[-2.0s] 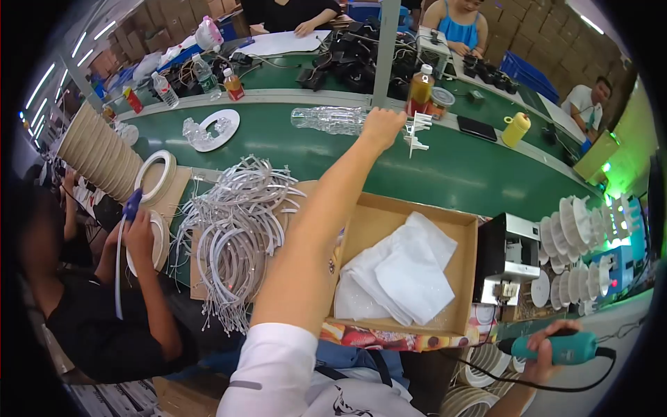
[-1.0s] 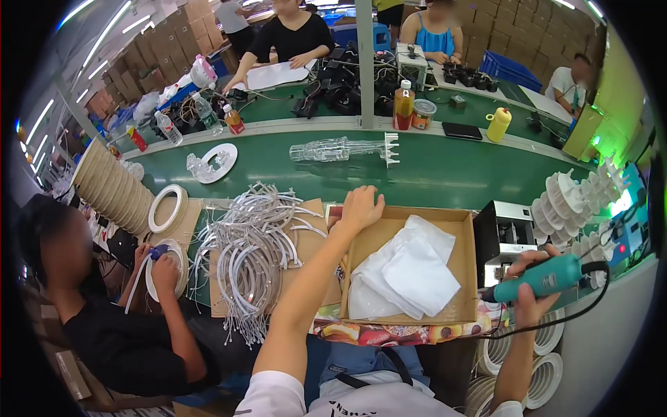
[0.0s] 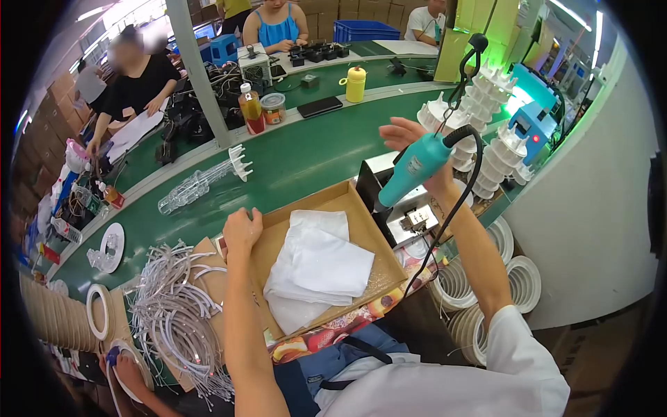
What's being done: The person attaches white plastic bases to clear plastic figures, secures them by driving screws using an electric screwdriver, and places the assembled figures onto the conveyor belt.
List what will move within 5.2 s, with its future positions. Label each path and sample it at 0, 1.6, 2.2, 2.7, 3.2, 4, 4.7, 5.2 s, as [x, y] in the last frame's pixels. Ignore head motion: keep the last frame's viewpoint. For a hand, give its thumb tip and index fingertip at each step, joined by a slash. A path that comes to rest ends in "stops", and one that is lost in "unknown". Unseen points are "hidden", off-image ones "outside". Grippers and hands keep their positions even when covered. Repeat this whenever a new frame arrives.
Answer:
teal electric screwdriver: [416, 168] [432, 174] stops

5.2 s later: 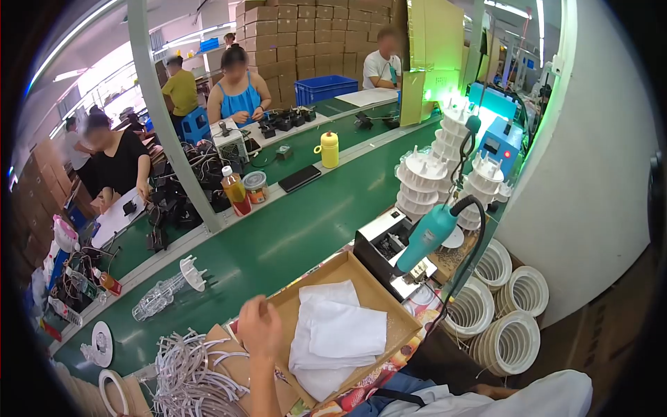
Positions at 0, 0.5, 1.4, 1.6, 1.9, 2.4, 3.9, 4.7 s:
left hand: [268, 309]/[263, 302] [290, 299]/[282, 291] [264, 293]/[257, 298] [264, 293]/[256, 300] stops
right hand: [454, 392]/[452, 389] [459, 398]/[458, 395] [401, 216]/[395, 200] [378, 225]/[374, 208] [378, 229]/[372, 218] [378, 226]/[375, 216] [377, 230]/[374, 221] [381, 226]/[376, 217]

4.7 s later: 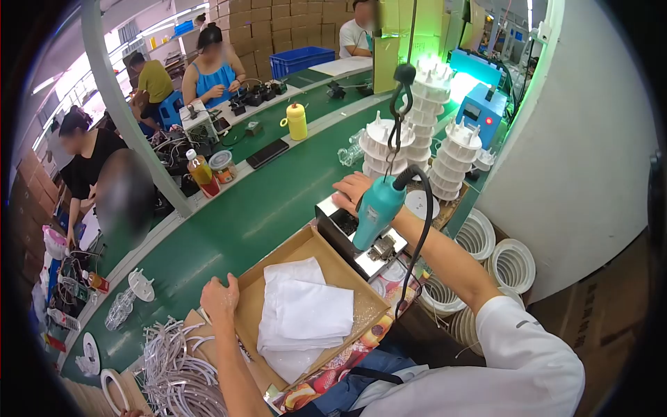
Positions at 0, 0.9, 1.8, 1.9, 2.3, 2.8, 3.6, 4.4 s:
left hand: [230, 276]/[222, 287] [229, 276]/[221, 286] [232, 275]/[222, 285] [229, 276]/[220, 285] [228, 276]/[219, 285] [228, 277]/[219, 285] [242, 256]/[234, 257] [244, 257]/[237, 259]

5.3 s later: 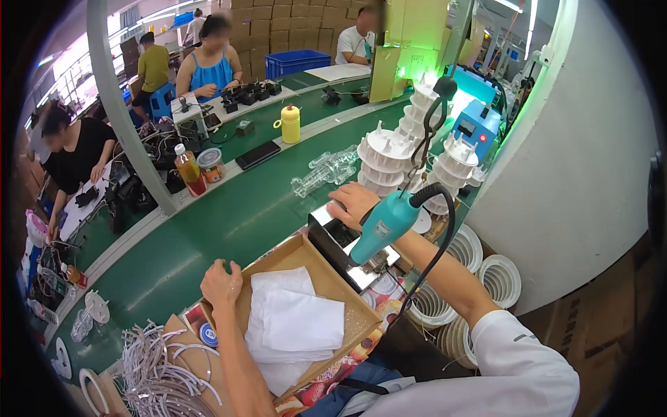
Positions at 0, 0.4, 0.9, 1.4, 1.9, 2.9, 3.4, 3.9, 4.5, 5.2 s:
clear plastic figure: [326, 171] [326, 171] [326, 171] [326, 171] [326, 171] [276, 204] outside outside [403, 386] [399, 337]
left hand: [231, 264]/[224, 265] [231, 262]/[224, 265] [232, 263]/[224, 264] [232, 263]/[224, 264] [236, 243]/[226, 243] [248, 187]/[230, 181] unknown
right hand: [332, 208]/[332, 197] [332, 207]/[332, 197] [334, 209]/[335, 199] [333, 209]/[333, 199] [333, 206]/[334, 196] [336, 199]/[335, 188] [462, 339]/[493, 291] outside/[314, 353] [351, 399]/[347, 341] [420, 235]/[422, 230]

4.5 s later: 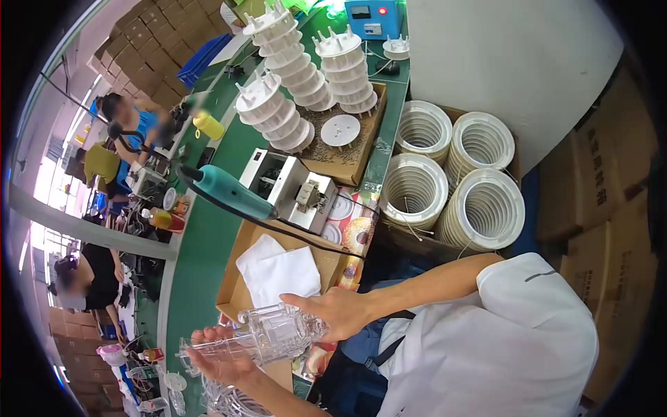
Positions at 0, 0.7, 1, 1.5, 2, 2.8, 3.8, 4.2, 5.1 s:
clear plastic figure: [261, 336] [190, 296] [182, 291] [200, 316] [405, 276] [383, 259] [363, 268] [359, 272] [253, 293]
round white plastic base: [341, 130] [336, 131] [336, 130] [341, 111] [497, 205] [463, 223] [449, 223] [443, 223] [283, 297]
left hand: [185, 349]/[198, 335] [207, 297]/[193, 295] [218, 286]/[202, 282] [272, 290]/[246, 285] [418, 250]/[410, 244] [418, 241]/[418, 234] [405, 239]/[403, 237] [402, 242]/[399, 238] [285, 311]/[253, 280]
right hand: [326, 340]/[285, 291] [348, 145]/[348, 139] [349, 146]/[349, 141] [366, 108]/[369, 107] [493, 179]/[478, 184] [448, 209]/[443, 209] [432, 214]/[426, 211] [427, 212]/[423, 211] [322, 161]/[306, 157]

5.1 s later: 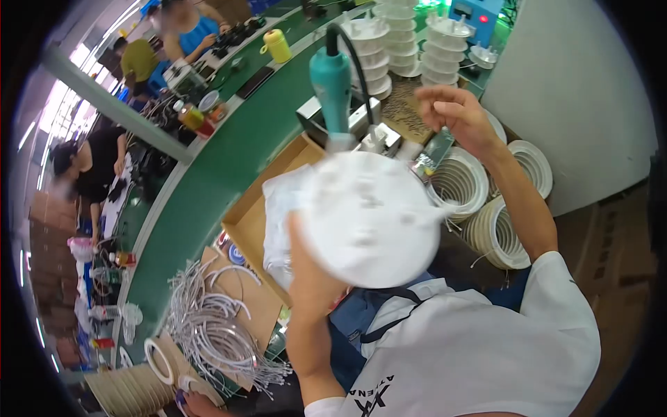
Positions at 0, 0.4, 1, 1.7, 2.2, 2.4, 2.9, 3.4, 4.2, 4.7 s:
teal electric screwdriver: [331, 90] [327, 105] [393, 83] [390, 35] [109, 57] [110, 68] [121, 60] [110, 65] [396, 83] [380, 85]
clear plastic figure: [315, 208] [267, 195] [270, 194] [280, 196] [284, 199] [285, 201] [286, 201] [285, 200] [281, 190] [281, 191]
round white plastic base: [370, 219] [214, 183] [215, 189] [225, 188] [244, 175] [246, 175] [248, 174] [245, 172] [232, 166] [232, 171]
left hand: [363, 237]/[332, 191] [249, 175]/[237, 163] [251, 179]/[241, 170] [254, 188]/[244, 176] [269, 176]/[236, 157] [270, 179]/[248, 160] [269, 178]/[253, 158] [272, 176]/[243, 154] [263, 162]/[242, 154] [257, 166]/[246, 161]
right hand: [438, 107]/[414, 99] [312, 145]/[294, 106] [365, 95]/[370, 64] [355, 43]/[347, 9] unknown

